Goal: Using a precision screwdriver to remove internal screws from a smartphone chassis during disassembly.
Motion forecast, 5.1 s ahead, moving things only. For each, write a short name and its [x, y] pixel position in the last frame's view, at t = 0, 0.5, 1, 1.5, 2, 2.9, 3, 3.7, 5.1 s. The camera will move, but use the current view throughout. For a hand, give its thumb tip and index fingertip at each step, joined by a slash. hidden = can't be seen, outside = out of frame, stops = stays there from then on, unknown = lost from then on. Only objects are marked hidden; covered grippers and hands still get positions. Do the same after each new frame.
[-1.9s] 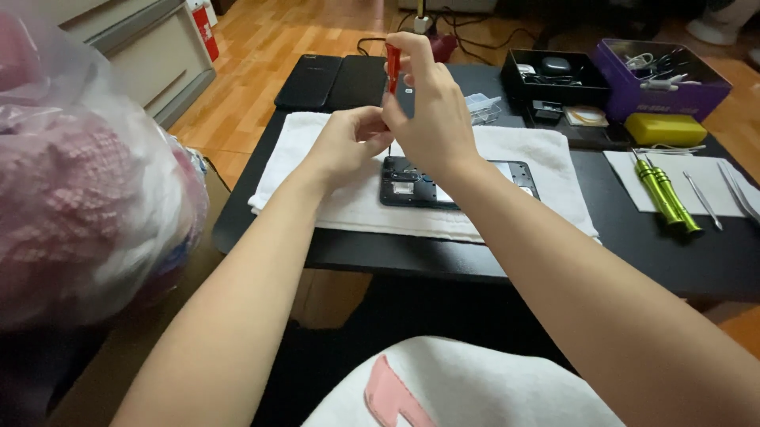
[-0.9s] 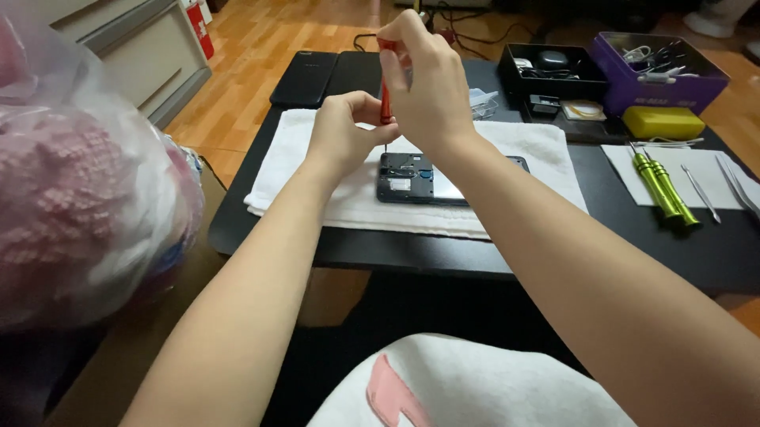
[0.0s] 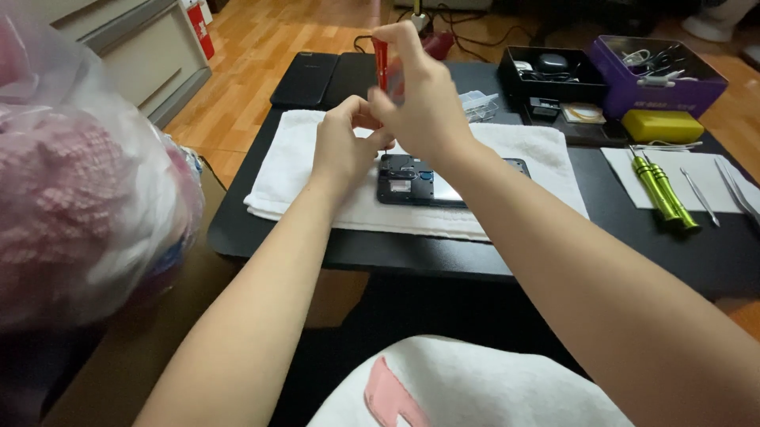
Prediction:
red precision screwdriver: [382, 83] [391, 86] [388, 89] [390, 87] [389, 87] [388, 89] [391, 90] [397, 90] [384, 91]
left hand: [391, 132]/[384, 127] [374, 157]/[363, 120] [387, 163]/[377, 127] [388, 165]/[381, 125] [387, 162]/[384, 130] [387, 163]/[386, 142] [387, 163]/[388, 142] [387, 161]/[386, 157] [386, 163]/[387, 157]
right hand: [377, 92]/[377, 42] [377, 117]/[392, 32] [368, 122]/[390, 33] [391, 118]/[391, 32] [385, 121]/[393, 31] [386, 123]/[388, 36] [388, 122]/[390, 36] [391, 124]/[397, 38] [381, 123]/[379, 35]

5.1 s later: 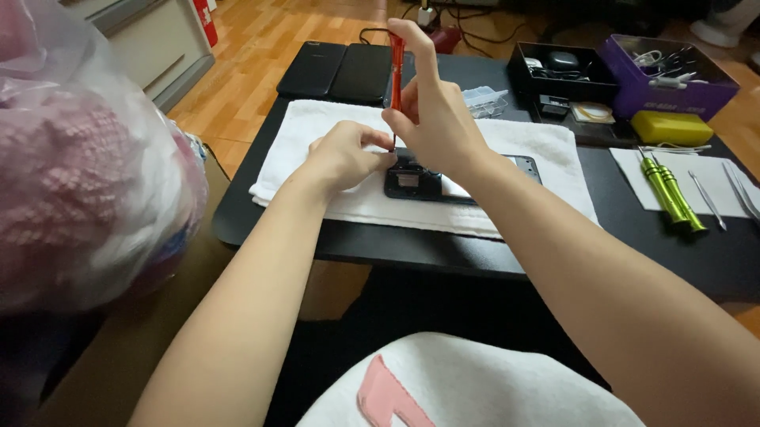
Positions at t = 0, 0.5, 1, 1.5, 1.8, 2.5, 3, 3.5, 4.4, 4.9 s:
red precision screwdriver: [395, 83] [391, 84] [386, 84] [393, 82] [391, 85] [386, 88] [389, 87] [417, 85] [523, 100] [524, 103]
left hand: [394, 156]/[394, 150] [394, 153]/[393, 149] [393, 153]/[394, 149] [395, 155]/[394, 150] [395, 155]/[394, 149] [395, 155]/[393, 151] [395, 156]/[393, 150] [395, 156]/[394, 147] [381, 141]/[379, 140] [374, 144]/[382, 152]
right hand: [391, 115]/[393, 25] [376, 115]/[380, 27] [395, 114]/[372, 27] [394, 112]/[381, 26] [377, 112]/[381, 31] [377, 115]/[372, 33] [379, 112]/[374, 30] [419, 110]/[414, 36] [507, 104]/[567, 64] [511, 106]/[568, 67]

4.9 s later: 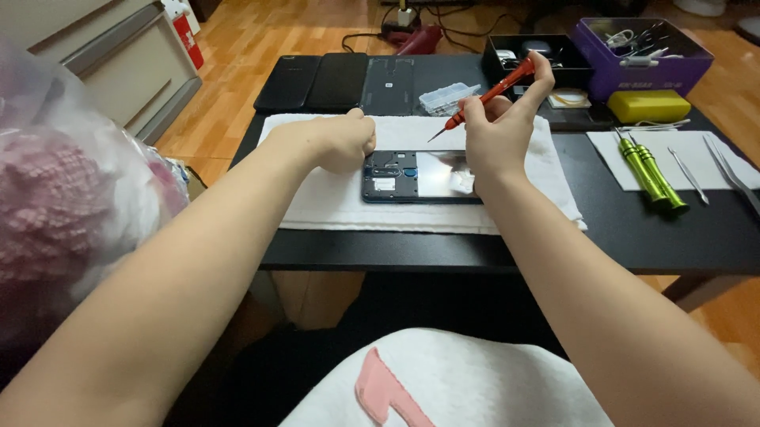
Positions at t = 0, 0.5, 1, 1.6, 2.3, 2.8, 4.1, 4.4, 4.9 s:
red precision screwdriver: [487, 96] [483, 97] [483, 99] [485, 100] [480, 103] [500, 105] [503, 110] [502, 109] [495, 109]
left hand: [346, 150]/[355, 158] [358, 149]/[365, 144] [368, 143]/[359, 155] [373, 154]/[364, 145] [382, 158]/[366, 152] [419, 119]/[410, 117] [428, 105]/[434, 104] [443, 115]/[448, 102] [435, 86]/[446, 87]
right hand: [475, 100]/[526, 57] [472, 103]/[521, 57] [475, 102]/[519, 58] [476, 101]/[521, 60] [469, 104]/[522, 57] [493, 101]/[567, 69] [496, 105]/[554, 68] [494, 104]/[548, 67] [490, 101]/[538, 78]

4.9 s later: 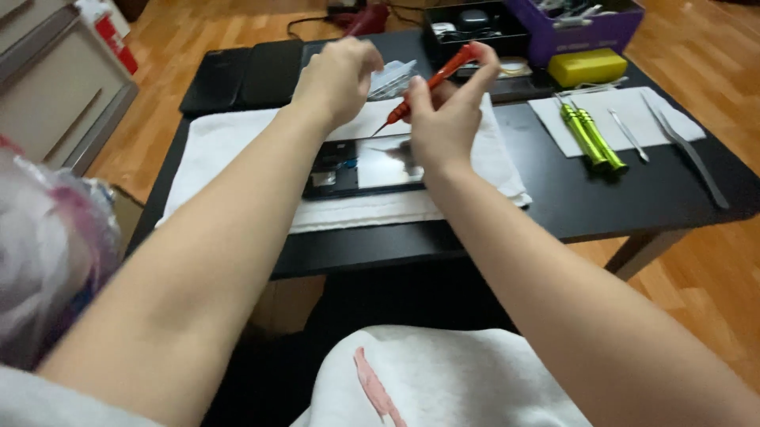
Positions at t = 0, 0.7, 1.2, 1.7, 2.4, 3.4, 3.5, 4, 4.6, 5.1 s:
red precision screwdriver: [425, 88] [321, 85] [308, 86] [276, 88] [261, 94] [272, 92] [269, 92] [267, 91] [273, 91] [265, 97]
left hand: [367, 68]/[380, 68] [289, 151]/[302, 142] [292, 152]/[304, 142] [291, 152]/[305, 146] [290, 153]/[306, 142] [289, 155]/[301, 140] [287, 156]/[299, 143] [286, 155]/[303, 129] [295, 145]/[313, 128] [292, 150]/[307, 151]
right hand: [419, 79]/[464, 50] [304, 85]/[328, 33] [291, 88]/[312, 27] [269, 111]/[258, 26] [268, 123]/[232, 35] [274, 127]/[252, 26] [279, 122]/[240, 26] [276, 126]/[246, 25] [283, 126]/[248, 30] [273, 122]/[234, 39]

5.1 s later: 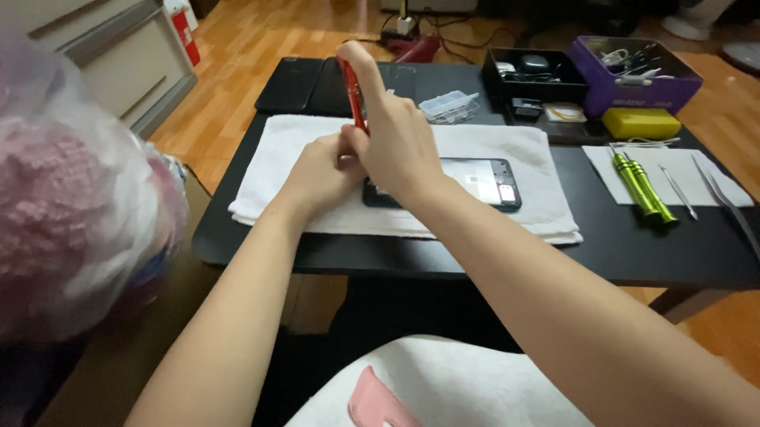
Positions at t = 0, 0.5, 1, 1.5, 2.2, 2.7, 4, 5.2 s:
left hand: [365, 157]/[375, 160] [375, 158]/[387, 149] [377, 161]/[369, 165] [371, 158]/[373, 164] [374, 160]/[377, 159] [372, 156]/[385, 152] [377, 155]/[389, 149] [369, 158]/[369, 168]
right hand: [355, 129]/[345, 53] [355, 127]/[371, 46] [361, 130]/[368, 46] [360, 130]/[358, 45] [359, 133]/[365, 44] [362, 136]/[369, 42] [366, 131]/[355, 39] [356, 139]/[353, 44]

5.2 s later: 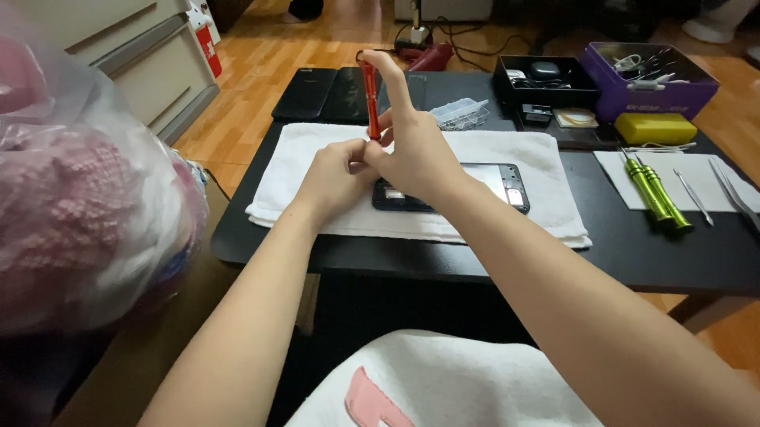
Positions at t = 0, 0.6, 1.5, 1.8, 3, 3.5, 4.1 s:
left hand: [382, 164]/[381, 174] [389, 164]/[387, 168] [390, 165]/[384, 171] [389, 165]/[385, 172] [381, 163]/[389, 168] [387, 164]/[392, 167] [388, 166]/[392, 161]
right hand: [368, 146]/[365, 57] [380, 136]/[374, 50] [374, 137]/[381, 53] [374, 141]/[368, 57] [375, 139]/[375, 56] [367, 141]/[364, 55] [373, 139]/[385, 52]

